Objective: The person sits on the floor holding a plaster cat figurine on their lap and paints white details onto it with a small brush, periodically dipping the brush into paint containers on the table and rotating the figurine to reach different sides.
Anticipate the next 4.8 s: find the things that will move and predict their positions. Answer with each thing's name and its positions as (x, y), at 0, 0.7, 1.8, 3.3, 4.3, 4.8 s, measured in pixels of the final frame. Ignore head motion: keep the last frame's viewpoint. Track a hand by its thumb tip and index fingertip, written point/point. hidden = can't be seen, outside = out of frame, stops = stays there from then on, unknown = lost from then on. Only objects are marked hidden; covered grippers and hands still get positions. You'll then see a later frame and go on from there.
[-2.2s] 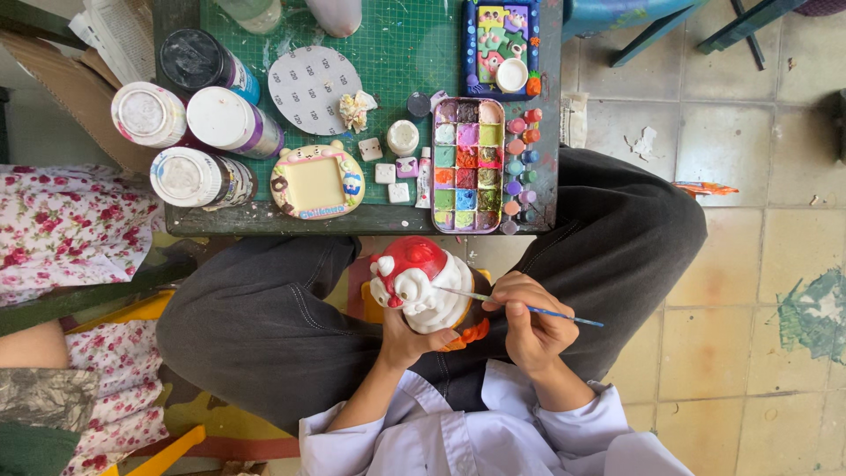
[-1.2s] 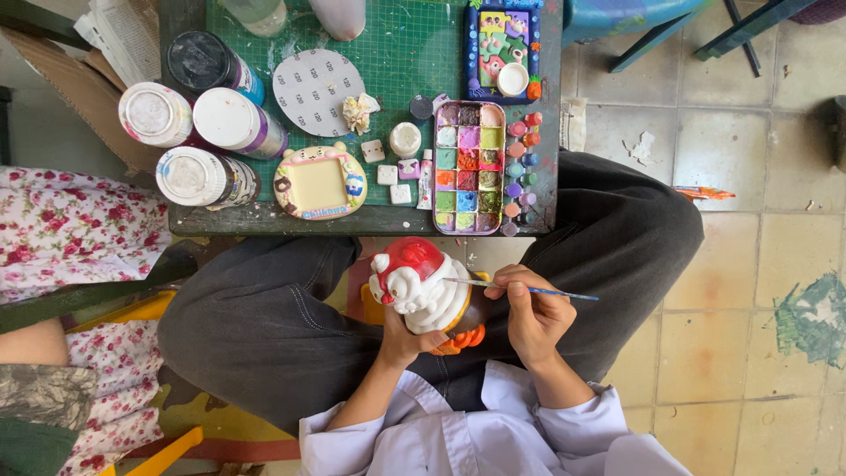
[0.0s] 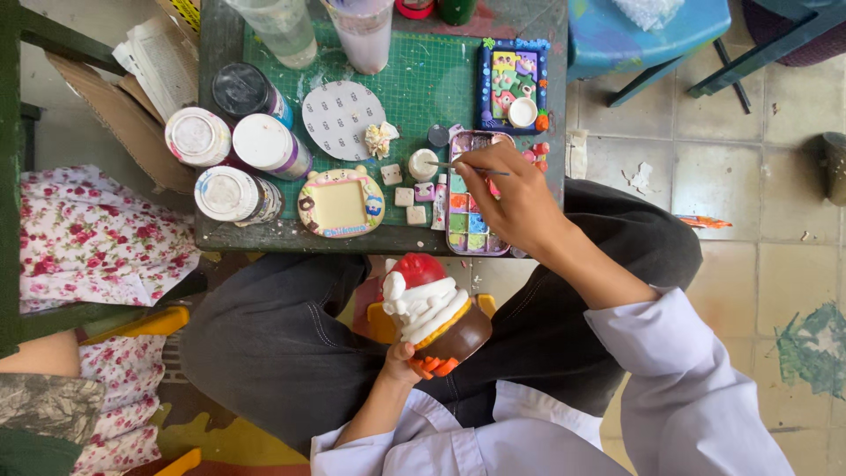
red and white plaster cat figurine: (435, 311) (441, 311) (444, 308) (449, 280) stops
thin blue paintbrush: (469, 168) (457, 177) (450, 163) (545, 312) (529, 303) (530, 307)
left hand: (417, 335)/(456, 284) (432, 338)/(454, 275) (439, 339)/(444, 269) (473, 309)/(448, 253) stops
right hand: (458, 170)/(458, 162) (443, 176)/(445, 166) (440, 164)/(443, 156) (556, 313)/(537, 301) (541, 299)/(528, 294) (536, 304)/(523, 298)

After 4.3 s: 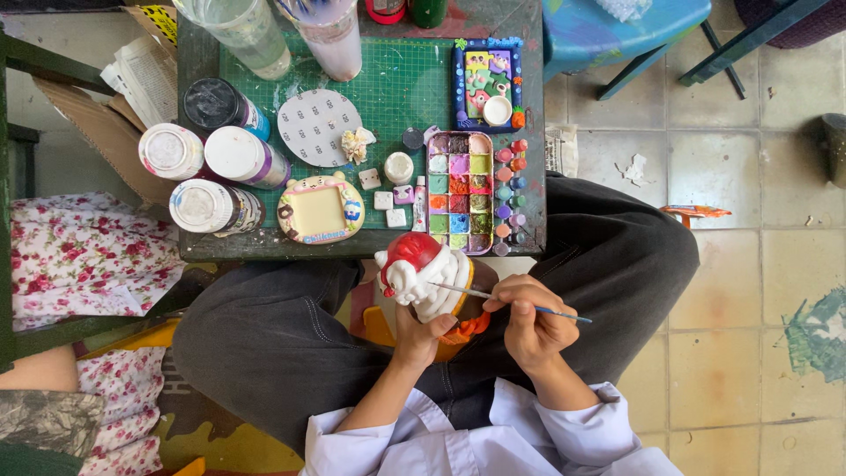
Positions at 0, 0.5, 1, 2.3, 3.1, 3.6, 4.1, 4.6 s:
red and white plaster cat figurine: (431, 283) (432, 283) (431, 284) (433, 286) (424, 288) (423, 294) stops
thin blue paintbrush: (510, 301) (510, 305) (507, 304) (529, 288) (535, 293) (541, 303) (553, 295) (539, 313)
left hand: (456, 313)/(433, 252) (456, 312)/(436, 255) (454, 311)/(433, 251) (460, 320)/(439, 261) (476, 320)/(417, 250) (471, 320)/(424, 262) (465, 327)/(418, 260) (475, 337)/(451, 279)
right hand: (521, 297)/(510, 292) (515, 302)/(504, 296) (508, 300)/(500, 295) (537, 283)/(526, 279) (551, 282)/(531, 287) (561, 290)/(540, 296) (568, 278)/(546, 287) (548, 300)/(534, 305)

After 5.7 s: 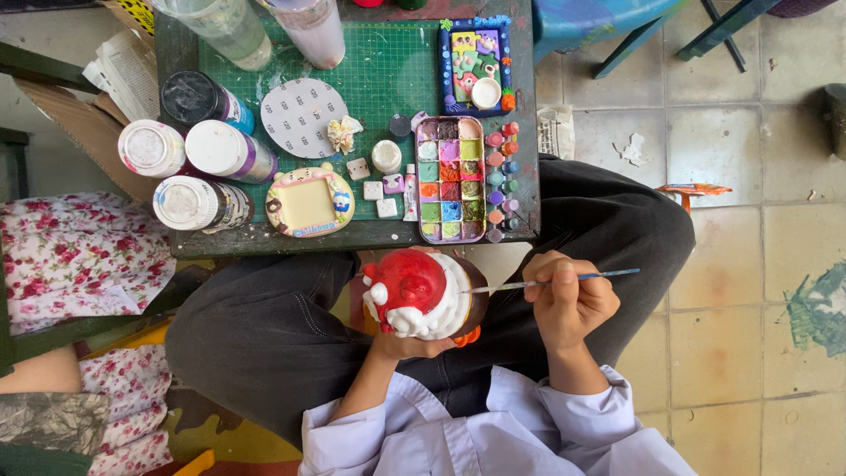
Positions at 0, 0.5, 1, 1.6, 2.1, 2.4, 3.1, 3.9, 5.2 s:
thin blue paintbrush: (549, 282) (544, 299) (548, 299) (532, 300) (530, 302) (526, 307) (562, 245) (397, 139) (522, 286)
left hand: (458, 334)/(448, 281) (458, 335)/(444, 277) (459, 334)/(441, 271) (457, 332)/(433, 262) (455, 337)/(434, 259) (454, 338)/(433, 257) (422, 322)/(424, 245) (417, 318)/(424, 244) (443, 315)/(430, 251)
right hand: (567, 264)/(546, 272) (558, 288)/(541, 288) (556, 289)/(541, 287) (541, 290)/(529, 290) (540, 292)/(530, 290) (528, 294)/(523, 291) (566, 231)/(551, 233) (368, 132)/(379, 128) (534, 276)/(526, 276)

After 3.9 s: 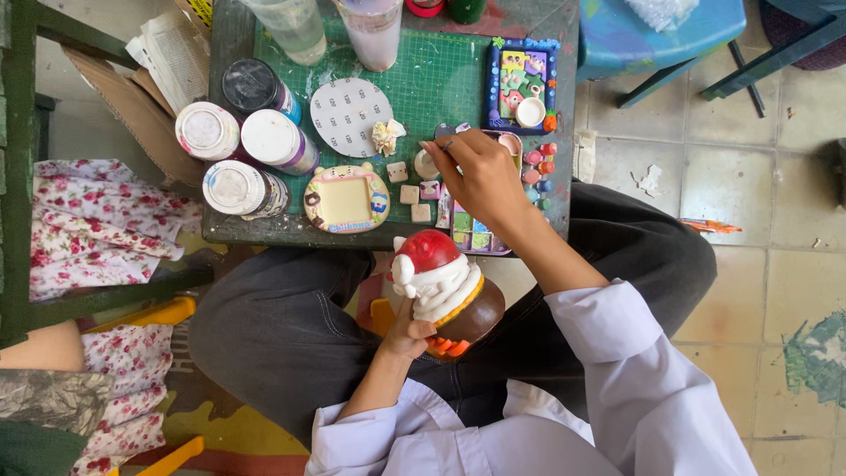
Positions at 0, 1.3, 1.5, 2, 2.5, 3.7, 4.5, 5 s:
thin blue paintbrush: (444, 148) (548, 304) (537, 306) (524, 324) (528, 327) (532, 334) (531, 308) (561, 294)
left hand: (440, 324)/(448, 251) (464, 324)/(453, 259) (463, 326)/(453, 265) (464, 328)/(445, 261) (472, 332)/(455, 272) (485, 320)/(443, 259) (482, 319)/(445, 265) (480, 321)/(451, 268)
right hand: (418, 139)/(428, 136) (562, 295)/(553, 294) (546, 302)/(536, 296) (522, 322)/(524, 313) (533, 318)/(533, 312) (526, 319)/(530, 317) (529, 293)/(526, 298) (563, 280)/(554, 283)

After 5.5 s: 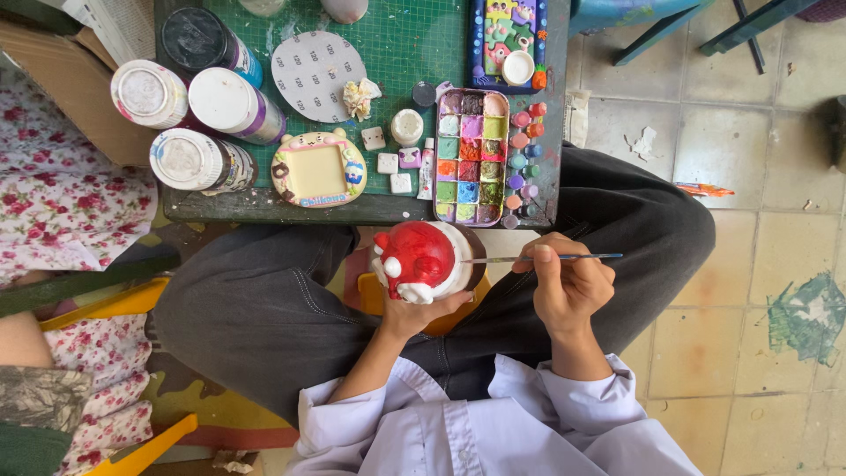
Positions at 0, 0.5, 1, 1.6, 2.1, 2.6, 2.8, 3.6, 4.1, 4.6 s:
thin blue paintbrush: (541, 259) (531, 280) (531, 297) (531, 275) (523, 285) (552, 282) (538, 276) (544, 283) (545, 281) (536, 282)
left hand: (467, 296)/(437, 240) (470, 299)/(436, 241) (472, 299)/(443, 243) (470, 300)/(459, 256) (466, 301)/(434, 247) (470, 301)/(441, 247) (469, 302)/(448, 252) (468, 302)/(440, 248) (468, 300)/(431, 243) (468, 300)/(434, 243)
right hand: (546, 242)/(537, 245) (524, 270)/(527, 268) (519, 288)/(523, 287) (527, 265)/(527, 265) (508, 283)/(514, 273) (542, 270)/(547, 268) (525, 265)/(536, 264) (535, 270)/(538, 268) (537, 268)/(540, 268) (529, 268)/(535, 269)

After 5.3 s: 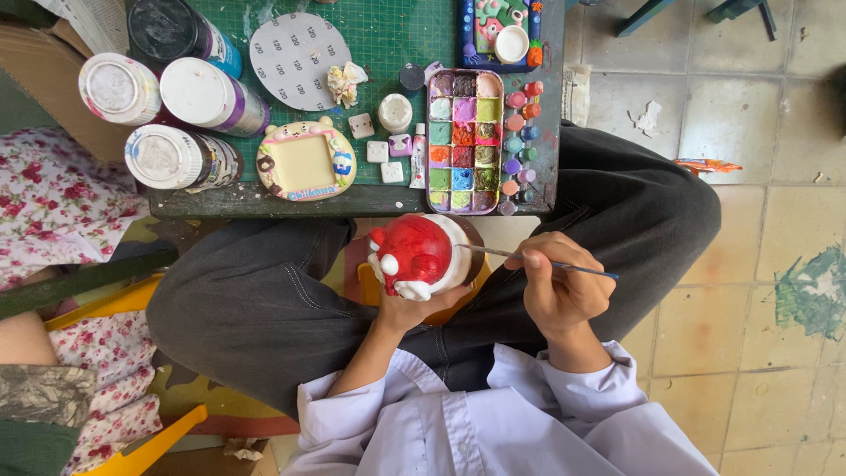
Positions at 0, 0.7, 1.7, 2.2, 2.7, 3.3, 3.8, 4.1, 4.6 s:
thin blue paintbrush: (537, 260) (536, 283) (510, 310) (502, 317) (507, 317) (508, 313) (509, 305) (508, 306) (528, 277)
right hand: (530, 246)/(533, 249) (525, 266)/(530, 269) (495, 305)/(505, 295) (479, 323)/(491, 303) (483, 325)/(492, 302) (485, 318)/(496, 297) (489, 307)/(501, 292) (493, 303)/(502, 292) (517, 266)/(524, 262)

